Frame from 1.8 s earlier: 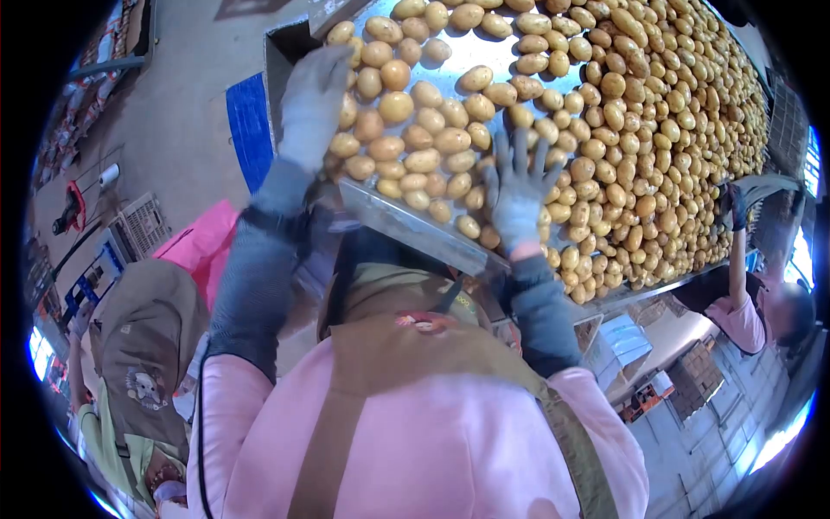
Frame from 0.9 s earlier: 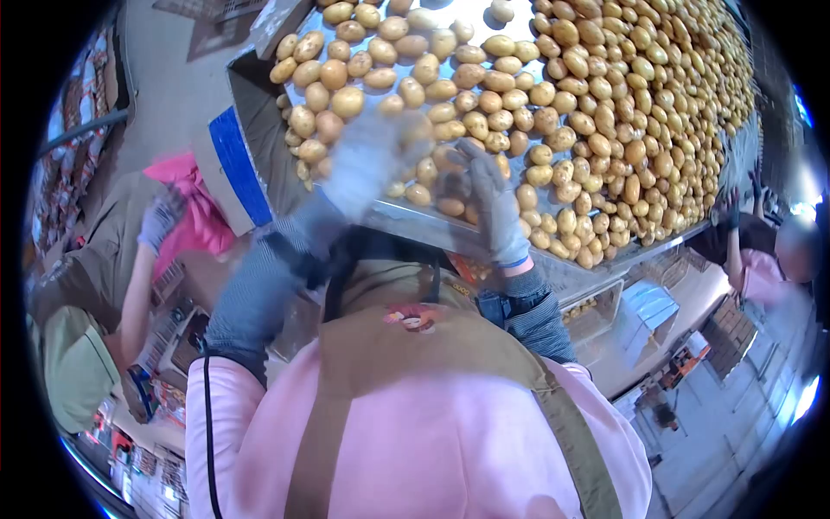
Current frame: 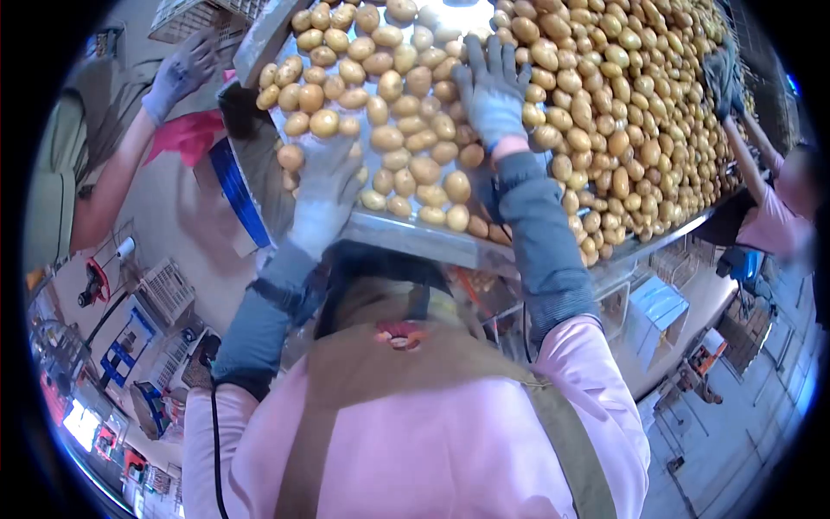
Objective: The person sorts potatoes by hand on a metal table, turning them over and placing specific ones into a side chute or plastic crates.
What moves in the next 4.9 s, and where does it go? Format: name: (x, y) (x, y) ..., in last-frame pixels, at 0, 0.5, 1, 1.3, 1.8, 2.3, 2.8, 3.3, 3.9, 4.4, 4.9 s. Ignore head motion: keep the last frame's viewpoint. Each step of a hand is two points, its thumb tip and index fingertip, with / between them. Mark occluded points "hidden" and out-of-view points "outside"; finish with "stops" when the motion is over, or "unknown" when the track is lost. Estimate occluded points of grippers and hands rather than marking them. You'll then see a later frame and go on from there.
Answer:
left hand: (357, 178)/(361, 152) (287, 175)/(278, 157) (296, 155)/(289, 139) (297, 140)/(294, 139) (294, 137)/(284, 120) (306, 132)/(305, 96) (294, 162)/(301, 160) (322, 170)/(311, 141) (295, 158)/(296, 136) (337, 188)/(343, 172) (344, 175)/(339, 161)
right hand: (453, 73)/(473, 42) (448, 189)/(452, 156) (393, 162)/(391, 148) (381, 160)/(380, 150) (356, 179)/(347, 151) (428, 125)/(435, 114) (416, 209)/(416, 180) (347, 120)/(343, 93) (376, 109)/(382, 84) (431, 190)/(449, 151) (355, 151)/(352, 121)

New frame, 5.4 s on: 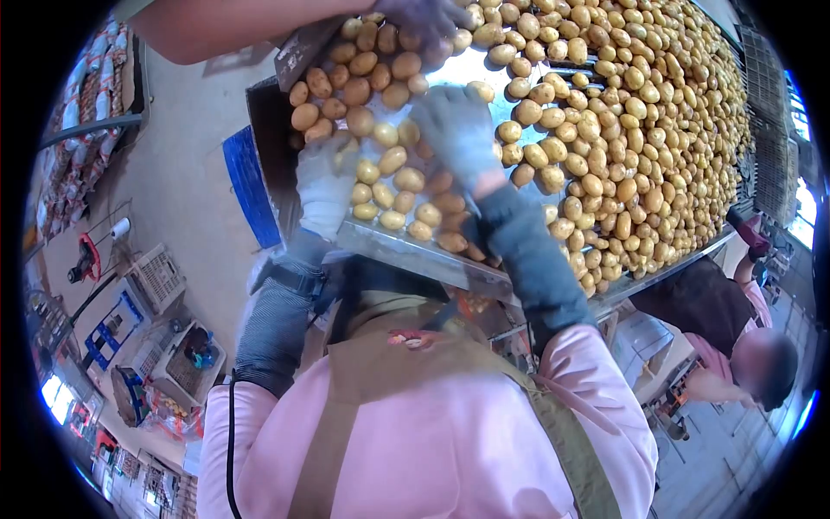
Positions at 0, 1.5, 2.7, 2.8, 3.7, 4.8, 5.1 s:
left hand: (349, 156)/(344, 142) (437, 260)/(448, 246) (313, 150)/(313, 142) (319, 163)/(315, 151) (321, 143)/(331, 132) (379, 228)/(391, 212) (361, 212)/(366, 202)
right hand: (415, 123)/(421, 110) (477, 280)/(493, 263) (368, 231)/(365, 192) (420, 235)/(428, 199) (477, 242)/(502, 209) (505, 252)/(522, 224) (456, 260)/(463, 231)

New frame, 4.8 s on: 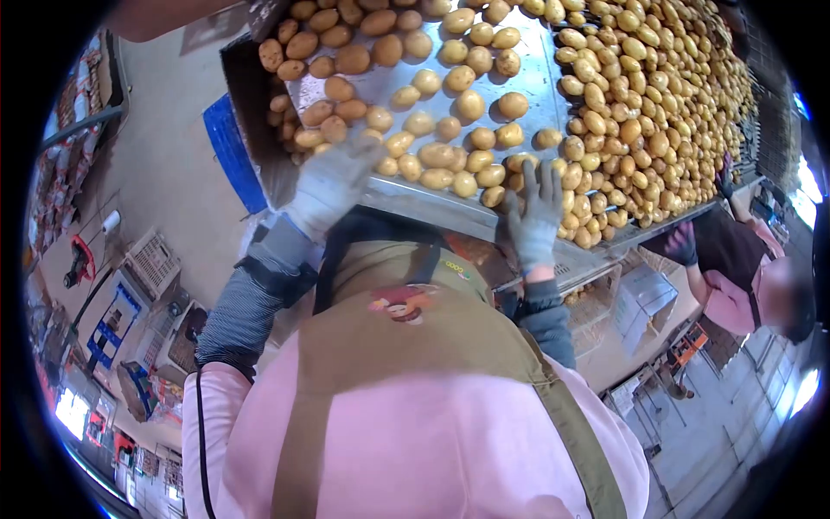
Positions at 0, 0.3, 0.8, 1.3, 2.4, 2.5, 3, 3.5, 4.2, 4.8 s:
large oblong potato: hidden hidden hidden hidden (581, 270) (626, 259) (587, 154) (637, 365) hidden hidden
small yellow potato: hidden (548, 176) (548, 176) (526, 167) hidden hidden hidden hidden hidden hidden
left hand: (364, 168)/(376, 150) (344, 153)/(349, 143) (424, 138)/(414, 127) (375, 80)/(373, 85) (571, 200)/(584, 189) (564, 193)/(576, 191) (541, 177)/(537, 168) (567, 234)/(559, 238) (548, 300)/(557, 276) (307, 136)/(306, 119)
right hand: (504, 192)/(521, 160) (451, 201)/(458, 169) (467, 118)/(464, 107) (517, 158)/(522, 144) (595, 250)/(598, 238) (649, 247)/(645, 236) (580, 159)/(599, 152) (640, 359)/(638, 358) (534, 333)/(540, 320) (392, 175)/(398, 130)

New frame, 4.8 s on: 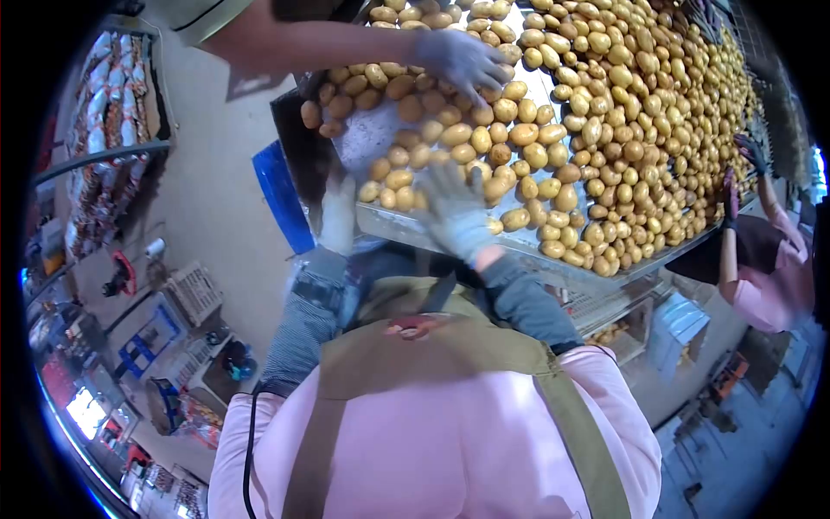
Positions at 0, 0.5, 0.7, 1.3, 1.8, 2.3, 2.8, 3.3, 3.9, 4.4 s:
brownish potato: hidden hidden hidden hidden hidden hidden hidden (598, 134) (609, 319) hidden
left hand: (350, 180)/(348, 166) (327, 125)/(324, 112) (332, 136)/(331, 125) (342, 153)/(337, 143) (345, 163)/(324, 139) (356, 178)/(345, 156) (422, 170)/(423, 148) (498, 156)/(502, 141) (481, 167)/(489, 159) (463, 182)/(483, 163)
right hand: (422, 214)/(426, 176) (379, 181)/(372, 149) (374, 138)/(372, 115) (405, 208)/(408, 191) (425, 206)/(420, 179) (584, 150)/(604, 130) (527, 154)/(543, 126) (582, 157)/(588, 143) (620, 304)/(612, 303) (522, 186)/(522, 169)

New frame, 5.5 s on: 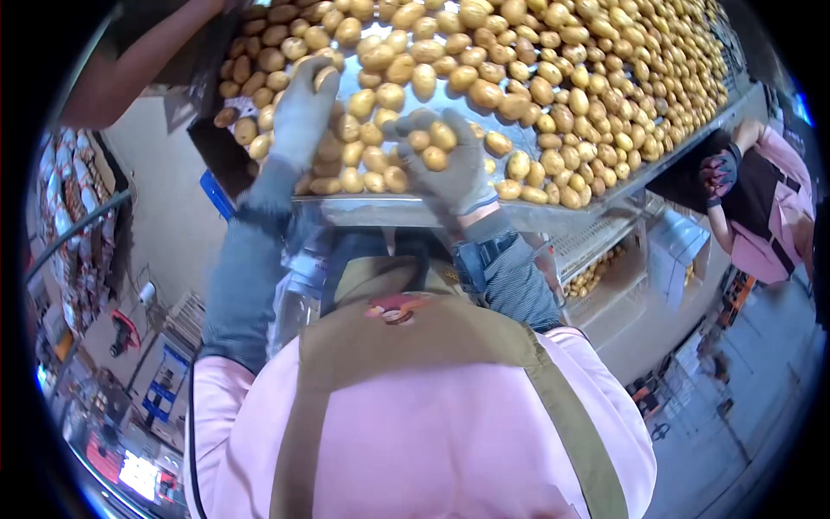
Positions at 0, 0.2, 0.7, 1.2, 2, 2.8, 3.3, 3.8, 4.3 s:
handful of small potatoes: (432, 143) (452, 199) (538, 283) hidden hidden hidden hidden hidden hidden
handful of small potatoes: hidden hidden hidden hidden hidden (476, 172) (540, 286) hidden hidden
left hand: (335, 80)/(332, 68) (455, 192)/(463, 161) (464, 218)/(468, 208) (538, 143)/(557, 122) (515, 67)/(523, 55) (459, 161)/(454, 125) (360, 207)/(365, 191) (251, 195)/(247, 183) (247, 145)/(240, 139)
right hand: (401, 158)/(413, 122) (430, 213)/(447, 166) (555, 283)/(550, 280) (513, 175)/(534, 159) (559, 136)/(560, 127) (485, 167)/(500, 127) (555, 281)/(548, 274) (430, 126)/(435, 116) (262, 155)/(263, 145)

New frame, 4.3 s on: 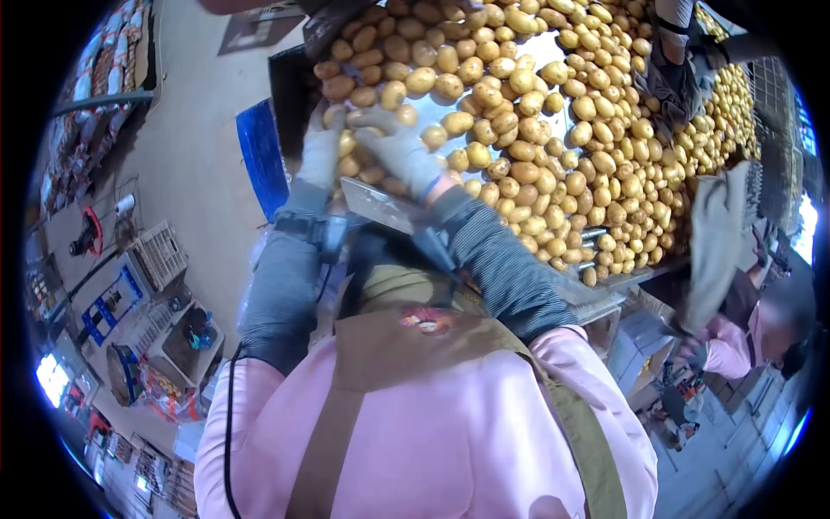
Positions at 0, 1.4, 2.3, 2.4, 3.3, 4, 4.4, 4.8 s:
left hand: (343, 110)/(330, 100) (299, 135)/(321, 117) (306, 96)/(314, 93) (315, 96)/(318, 98) (338, 110)/(329, 93) (340, 109)/(335, 89) (366, 83)/(358, 74) (390, 104)/(380, 86)
right hand: (369, 131)/(367, 120) (378, 197)/(382, 155) (379, 105)/(387, 88) (371, 96)/(386, 77) (378, 173)/(371, 142) (393, 192)/(407, 149) (391, 105)/(394, 92) (437, 174)/(430, 163)

